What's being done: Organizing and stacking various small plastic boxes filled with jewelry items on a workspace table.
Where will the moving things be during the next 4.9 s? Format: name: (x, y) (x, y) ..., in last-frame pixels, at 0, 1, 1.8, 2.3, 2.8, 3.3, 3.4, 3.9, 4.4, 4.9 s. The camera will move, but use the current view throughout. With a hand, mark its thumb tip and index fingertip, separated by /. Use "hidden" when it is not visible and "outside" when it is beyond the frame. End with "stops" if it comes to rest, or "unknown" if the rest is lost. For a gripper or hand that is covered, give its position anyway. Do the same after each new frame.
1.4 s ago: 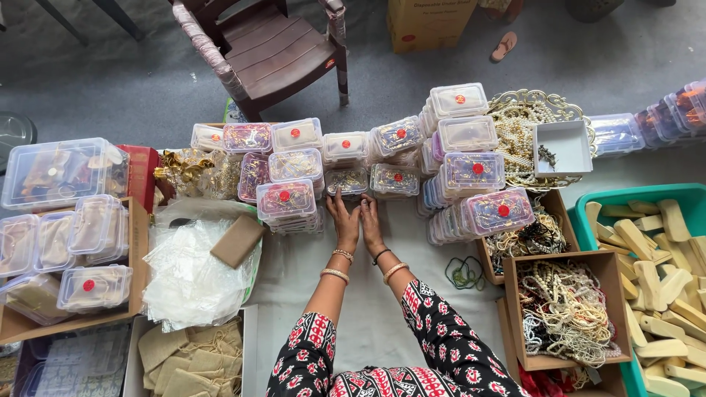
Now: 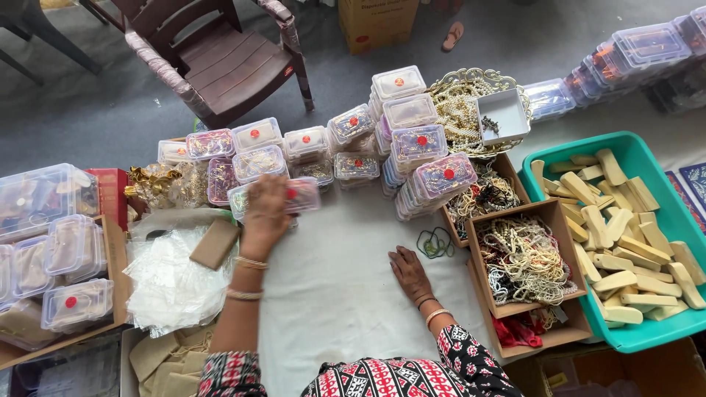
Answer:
clear box of multicolored jewelry with red sticker: (291, 196) (314, 172) (314, 172) (314, 172) hidden hidden hidden hidden hidden hidden
pink jewelry box: (222, 179) (222, 179) (229, 176) (289, 153) (313, 163) (307, 166) stops
left hand: (283, 211)/(283, 177) (327, 234)/(329, 232) (225, 186)/(212, 184) (277, 156)/(279, 142) (320, 153)/(317, 147) (330, 193)/(332, 182) (332, 200)/(330, 199) (238, 187)/(217, 187) (221, 188)/(219, 189) (241, 184)/(219, 178)

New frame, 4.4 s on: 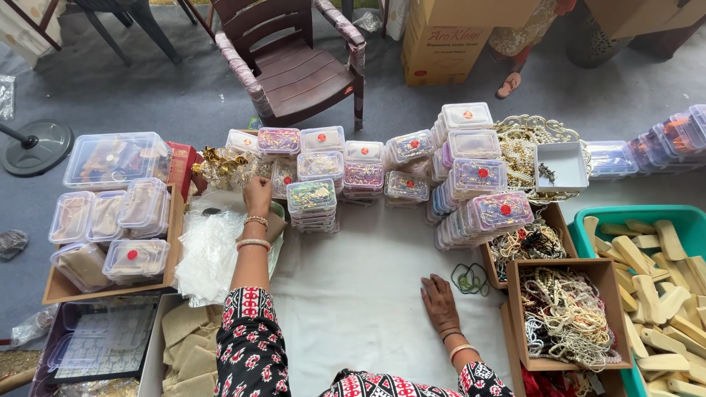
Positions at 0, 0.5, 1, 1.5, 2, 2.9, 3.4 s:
clear box with pale contents and red sticker: (284, 176) (284, 172) (289, 195) (387, 185) (408, 181) stops
left hand: (272, 181)/(268, 182) (291, 182)/(271, 172) (298, 216)/(284, 190) (394, 195)/(383, 188) (413, 191)/(415, 198) (402, 169)/(415, 131) (410, 169)/(403, 143)

